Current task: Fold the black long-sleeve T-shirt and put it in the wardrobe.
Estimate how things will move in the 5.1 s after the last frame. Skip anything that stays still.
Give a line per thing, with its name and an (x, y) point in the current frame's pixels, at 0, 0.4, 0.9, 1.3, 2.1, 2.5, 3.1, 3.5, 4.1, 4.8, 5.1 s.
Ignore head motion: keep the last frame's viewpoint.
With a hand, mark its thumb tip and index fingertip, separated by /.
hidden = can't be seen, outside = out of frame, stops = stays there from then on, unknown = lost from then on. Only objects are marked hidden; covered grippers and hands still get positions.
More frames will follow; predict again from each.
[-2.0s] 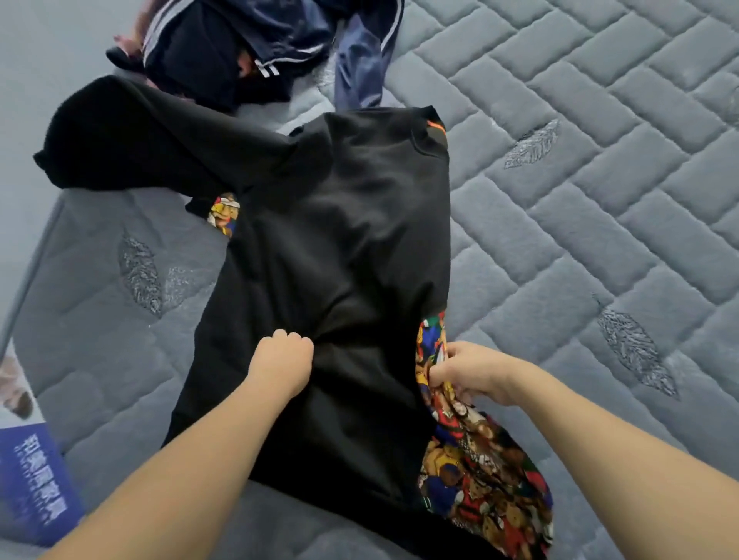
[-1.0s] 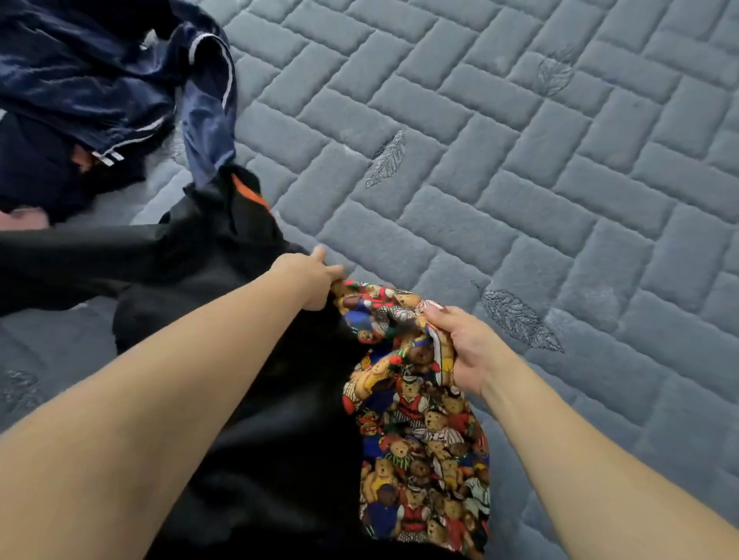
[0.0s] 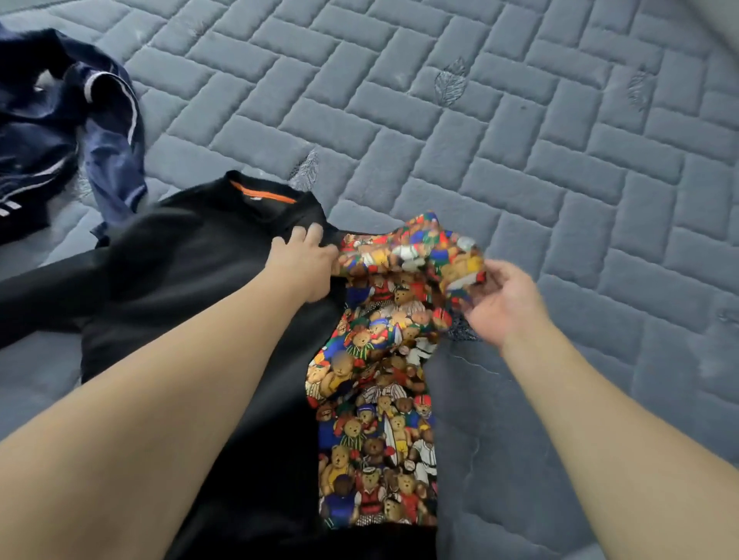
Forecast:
black long-sleeve T-shirt with teddy bear print: (266, 375) (270, 374) (234, 368) (302, 339) (302, 352) (311, 333) (325, 310) (296, 344) (302, 352) (332, 350) (332, 350)
left hand: (317, 272)/(326, 254) (350, 273)/(357, 267) (415, 269)/(404, 277) (486, 202)/(473, 181) (482, 251)/(484, 213) (482, 231)/(486, 226) (531, 217)/(528, 190) (417, 346)/(402, 312) (284, 517)/(286, 469) (165, 477)/(163, 446) (20, 434)/(8, 412)
right hand: (476, 262)/(465, 258) (475, 340)/(471, 350) (467, 241)/(464, 238) (641, 225)/(651, 229) (561, 252)/(567, 256) (585, 245)/(577, 252) (673, 262)/(648, 278) (491, 342)/(502, 348) (430, 463)/(448, 461) (276, 432)/(278, 389) (163, 373)/(167, 340)

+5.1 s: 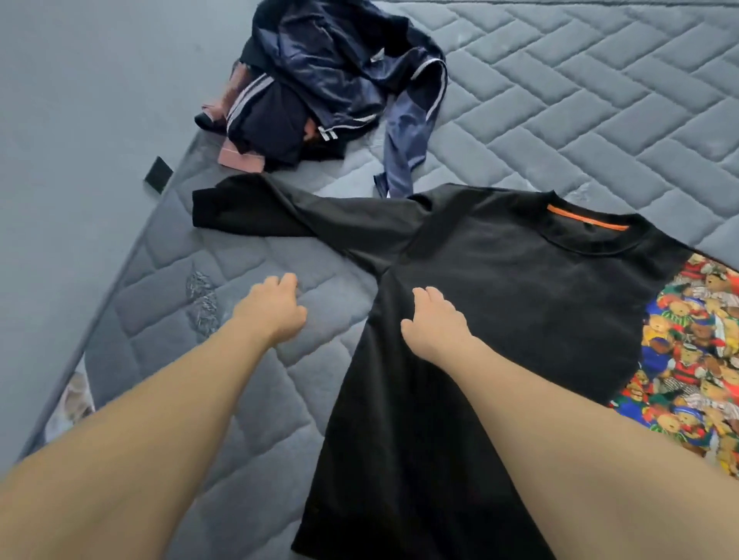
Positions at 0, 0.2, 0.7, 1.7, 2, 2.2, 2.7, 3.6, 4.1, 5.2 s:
black long-sleeve T-shirt with teddy bear print: (525, 381) (525, 381) (508, 346) (535, 335) (550, 336) (543, 335) (556, 351) (526, 371) (534, 374) (501, 362)
left hand: (296, 306)/(289, 285) (283, 251)/(275, 243) (279, 183)/(280, 195) (535, 212)/(511, 191) (537, 209)/(524, 187) (533, 211)/(526, 198) (545, 199)/(539, 195) (547, 253)/(505, 224) (559, 255)/(509, 224) (450, 222)/(443, 200)
right hand: (411, 318)/(417, 292) (365, 266)/(375, 238) (363, 269)/(370, 277) (614, 225)/(634, 209) (629, 226)/(638, 227) (627, 229)/(634, 233) (644, 222)/(650, 223) (600, 269)/(609, 251) (680, 281)/(706, 267) (510, 259)/(520, 237)

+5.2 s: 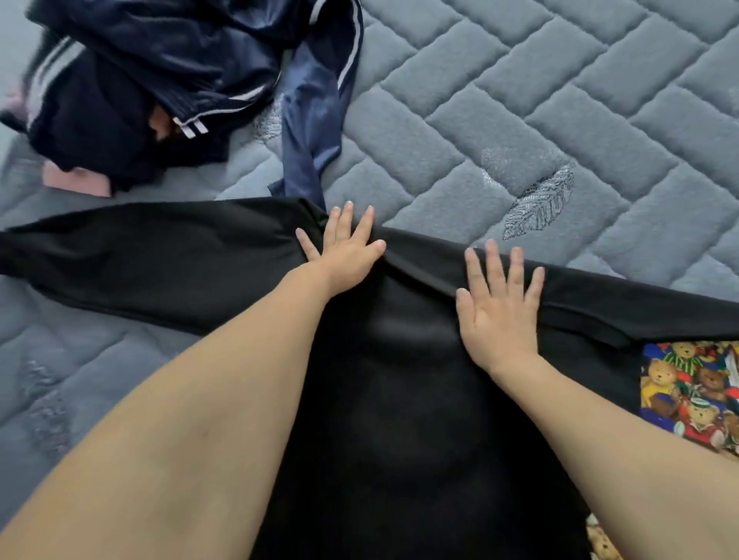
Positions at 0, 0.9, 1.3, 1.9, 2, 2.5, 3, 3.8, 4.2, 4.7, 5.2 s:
black long-sleeve T-shirt with teddy bear print: (456, 439) (421, 444) (489, 483) (489, 464) (495, 464) (512, 460) (568, 480) (520, 487) (492, 473) (489, 473) (475, 476)
left hand: (380, 241)/(370, 206) (121, 245)/(132, 233) (505, 401)/(553, 357) (577, 353)/(552, 296) (618, 352)/(587, 293) outside outside (402, 282)/(392, 270) (501, 276)/(450, 234) (502, 272)/(451, 224) (501, 278)/(450, 230)
right hand: (461, 292)/(474, 254) (357, 268)/(343, 263) outside/(658, 307) outside outside outside outside (683, 356)/(731, 318) (610, 318)/(651, 296) (605, 322)/(645, 299) (606, 320)/(644, 297)

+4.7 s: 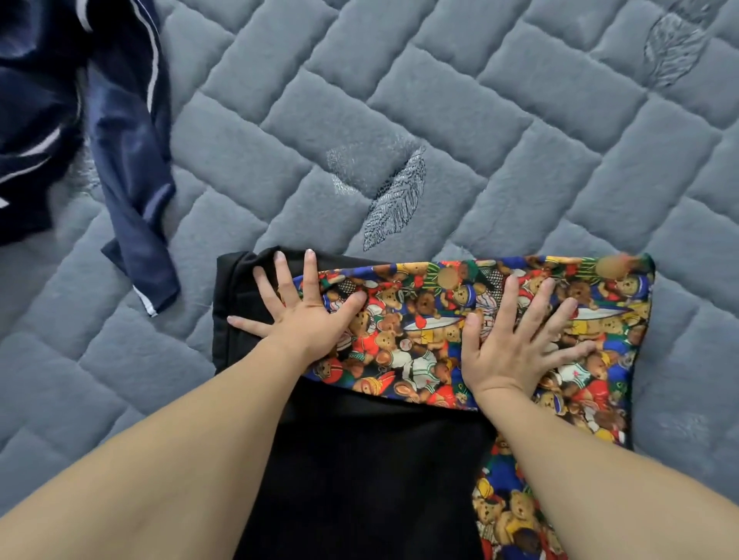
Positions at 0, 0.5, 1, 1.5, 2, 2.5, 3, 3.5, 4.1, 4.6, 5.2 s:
black long-sleeve T-shirt with teddy bear print: (410, 462) (402, 463) (421, 443) (421, 443) (414, 457) (409, 439) (437, 366) (434, 362) (453, 384) (444, 366) (119, 469)
left hand: (365, 291)/(308, 247) (368, 295)/(315, 249) (347, 430)/(315, 381) outside outside outside (262, 326)/(266, 317) (295, 280)/(283, 263) (250, 317)/(217, 336) (251, 333)/(218, 325) outside
right hand: (479, 310)/(516, 277) (478, 310)/(514, 276) (465, 432)/(489, 383) outside outside outside (619, 359)/(611, 325) (583, 265)/(586, 250) (299, 292)/(330, 264) (291, 292)/(322, 259) outside

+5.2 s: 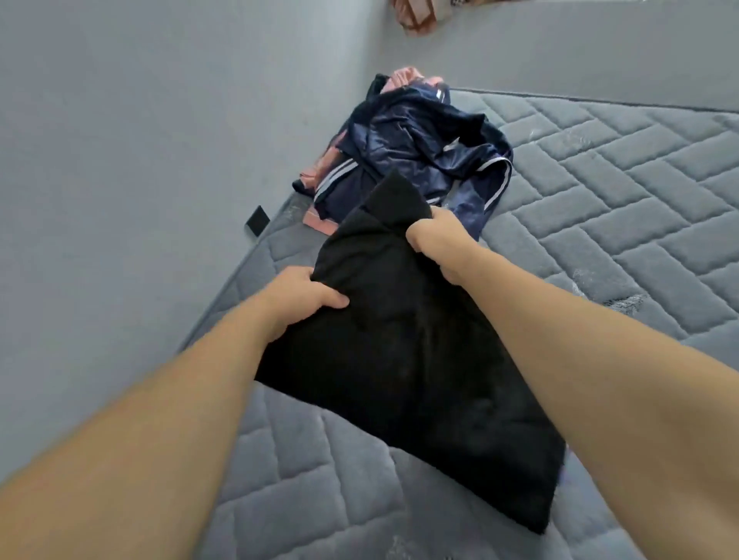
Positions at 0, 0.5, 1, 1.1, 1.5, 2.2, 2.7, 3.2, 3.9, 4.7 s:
black long-sleeve T-shirt with teddy bear print: (416, 346) (604, 434) (715, 558) (701, 541) (612, 482) (617, 481) (630, 489) (633, 476) (618, 491) (620, 487)
left hand: (349, 307)/(342, 296) outside/(645, 476) outside (670, 549)/(655, 536) (529, 407)/(514, 408) (531, 411)/(523, 422) (559, 394)/(545, 405) (552, 397)/(540, 407) (545, 387)/(529, 402) (548, 421)/(483, 404)
right hand: (418, 244)/(410, 236) outside outside outside (640, 385)/(643, 393) (627, 390)/(636, 387) (671, 407)/(691, 408) (618, 372)/(617, 364) (668, 394)/(678, 387) (678, 398)/(682, 409)

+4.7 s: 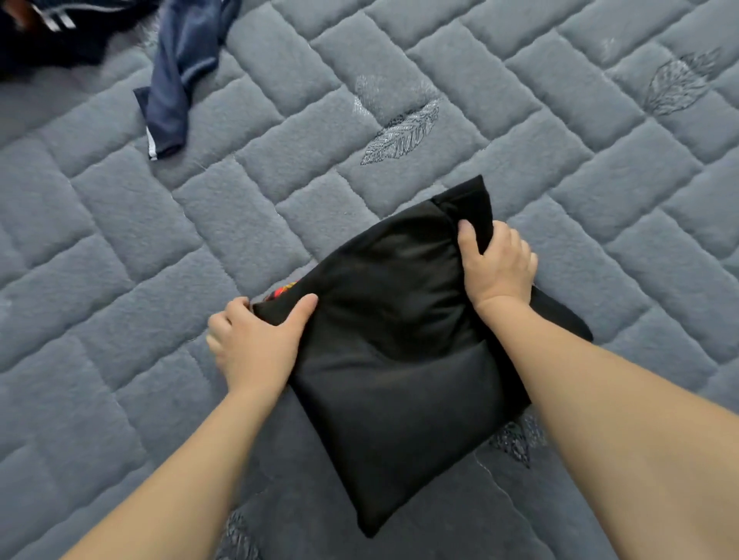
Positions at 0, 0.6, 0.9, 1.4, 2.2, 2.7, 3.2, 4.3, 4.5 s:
black long-sleeve T-shirt with teddy bear print: (410, 346) (730, 508) hidden hidden hidden hidden hidden hidden hidden
left hand: (314, 295)/(246, 296) outside/(617, 273) unknown

